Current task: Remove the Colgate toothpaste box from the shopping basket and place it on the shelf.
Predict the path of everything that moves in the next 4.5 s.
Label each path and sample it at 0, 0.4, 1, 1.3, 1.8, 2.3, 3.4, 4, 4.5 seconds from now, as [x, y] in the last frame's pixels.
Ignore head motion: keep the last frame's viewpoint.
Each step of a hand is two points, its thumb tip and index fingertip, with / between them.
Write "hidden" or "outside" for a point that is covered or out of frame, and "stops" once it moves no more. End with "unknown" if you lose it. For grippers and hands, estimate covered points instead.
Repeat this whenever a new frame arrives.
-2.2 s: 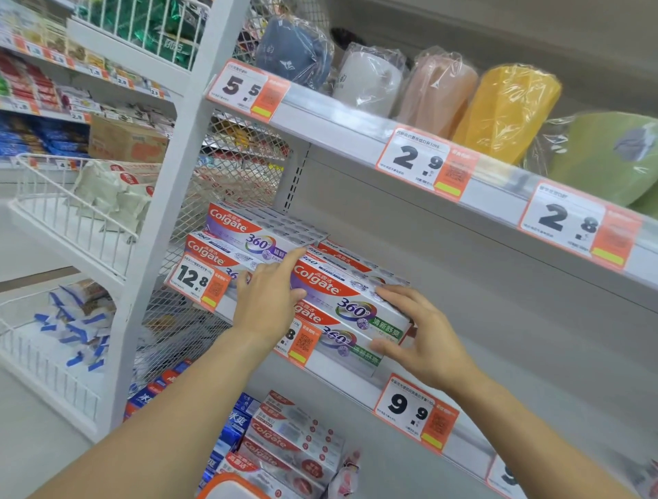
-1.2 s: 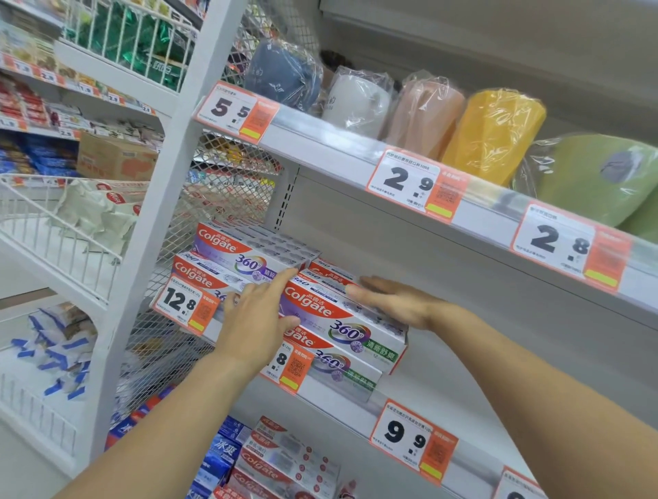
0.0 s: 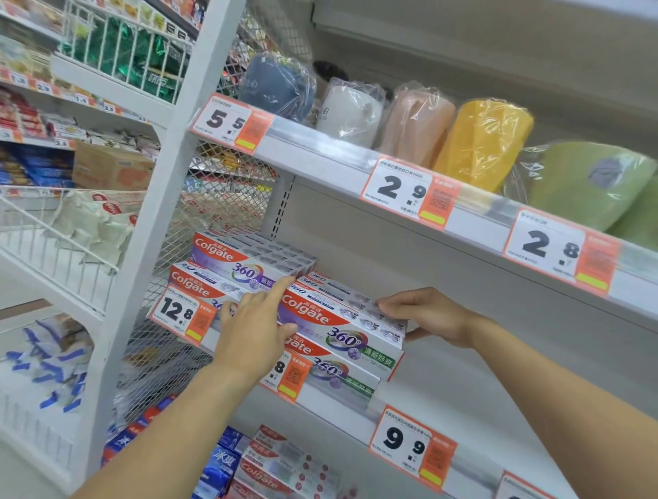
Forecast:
left hand: [295, 317]/[287, 268] [294, 317]/[289, 269] [296, 317]/[288, 268] [297, 313]/[277, 268] outside outside outside outside outside
right hand: [380, 305]/[373, 308] [365, 313]/[369, 303] [360, 314]/[367, 302] [384, 308]/[392, 296] outside outside outside outside outside

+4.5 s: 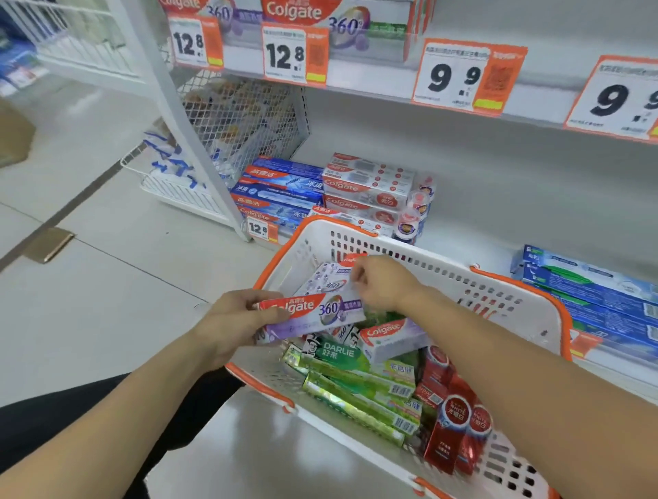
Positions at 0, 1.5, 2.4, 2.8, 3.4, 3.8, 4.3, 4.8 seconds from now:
Colgate 360 box with purple label: [311, 313] [342, 347] [389, 362] [392, 360] [349, 270] [262, 119] [148, 66] [119, 54]
Colgate 360 box with purple label: [344, 274] [366, 311] [402, 327] [408, 312] [377, 227] [299, 48] outside outside
left hand: [291, 317]/[286, 302] [310, 293]/[317, 308] [351, 302]/[353, 304] [355, 297]/[358, 307] [319, 178]/[319, 209] [173, 6]/[227, 73] [80, 14]/[127, 51] [71, 9]/[107, 44]
right hand: [362, 283]/[356, 284] [367, 308]/[362, 285] [405, 320]/[396, 310] [401, 335]/[396, 290] [407, 288]/[394, 238] [358, 122]/[348, 58] outside outside

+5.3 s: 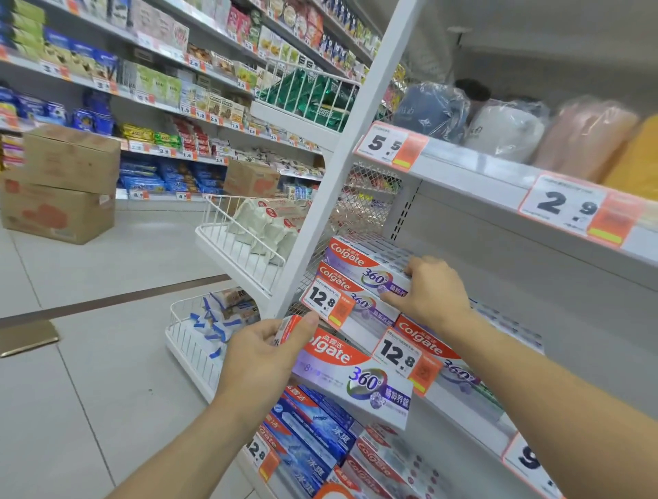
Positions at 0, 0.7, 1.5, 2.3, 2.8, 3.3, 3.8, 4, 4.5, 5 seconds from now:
Colgate 360 box with purple label: [350, 372] [431, 239] [407, 243] hidden hidden hidden hidden hidden hidden hidden
left hand: [317, 313]/[316, 330] [397, 278]/[388, 238] [405, 294]/[406, 259] outside outside outside outside outside outside outside
right hand: [382, 288]/[407, 277] [442, 250]/[452, 247] [432, 249]/[452, 235] outside outside outside outside outside outside outside

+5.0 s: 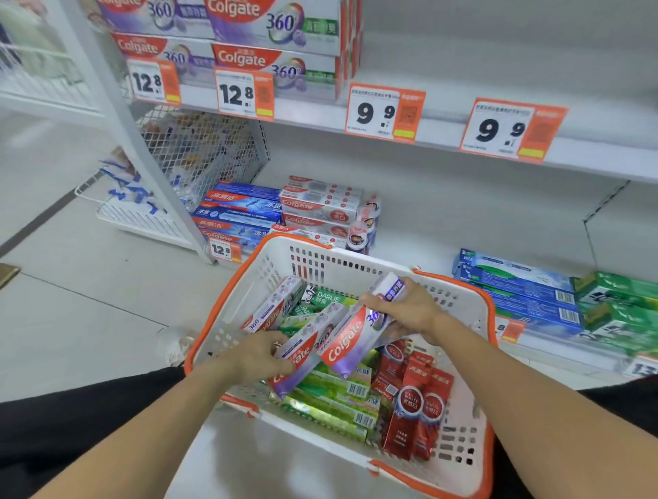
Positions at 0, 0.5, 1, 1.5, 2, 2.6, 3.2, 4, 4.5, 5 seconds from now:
Colgate 360 box with purple label: [363, 324] [324, 293] [272, 125] outside outside outside stops
Colgate 360 box with green label: [306, 350] [263, 278] [205, 178] [189, 145] [176, 135] [203, 105] outside outside outside outside
left hand: [296, 367]/[297, 354] [254, 273]/[255, 258] [169, 132]/[165, 146] [147, 108]/[150, 119] [129, 91]/[134, 104] [95, 51]/[141, 95] [195, 41]/[186, 24] [307, 17]/outside [305, 12]/outside [308, 15]/outside
right hand: [359, 301]/[378, 291] [365, 241]/[355, 261] [337, 93]/[335, 90] outside outside [209, 15]/[215, 41] outside outside outside outside

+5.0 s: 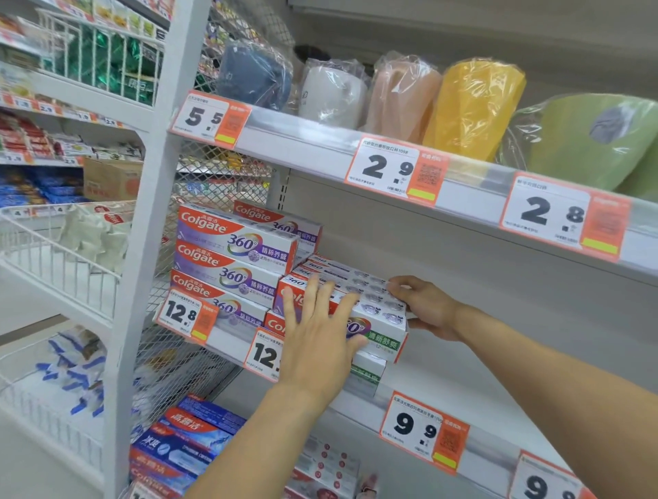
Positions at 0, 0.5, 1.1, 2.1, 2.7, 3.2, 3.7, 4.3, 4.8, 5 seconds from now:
left hand: [367, 327]/[359, 285] outside outside outside outside [320, 489]/[300, 471] outside outside outside outside
right hand: [387, 284]/[386, 284] outside outside outside outside outside outside outside outside outside

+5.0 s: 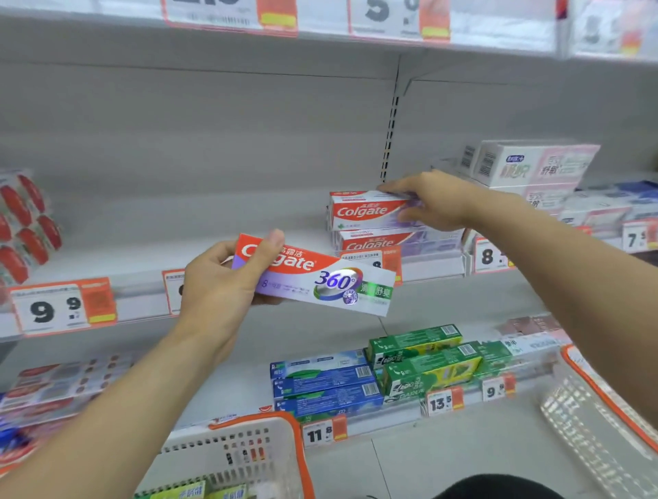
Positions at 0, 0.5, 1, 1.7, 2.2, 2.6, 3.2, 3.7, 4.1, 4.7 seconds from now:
Colgate 360 box with green label: [315, 275] [301, 271] [67, 304] outside outside outside stops
left hand: [280, 236]/[273, 247] [260, 231]/[259, 246] outside outside outside outside outside outside outside outside
right hand: [401, 215]/[379, 188] [381, 201]/[367, 173] [172, 325]/[140, 275] outside outside outside outside outside outside outside

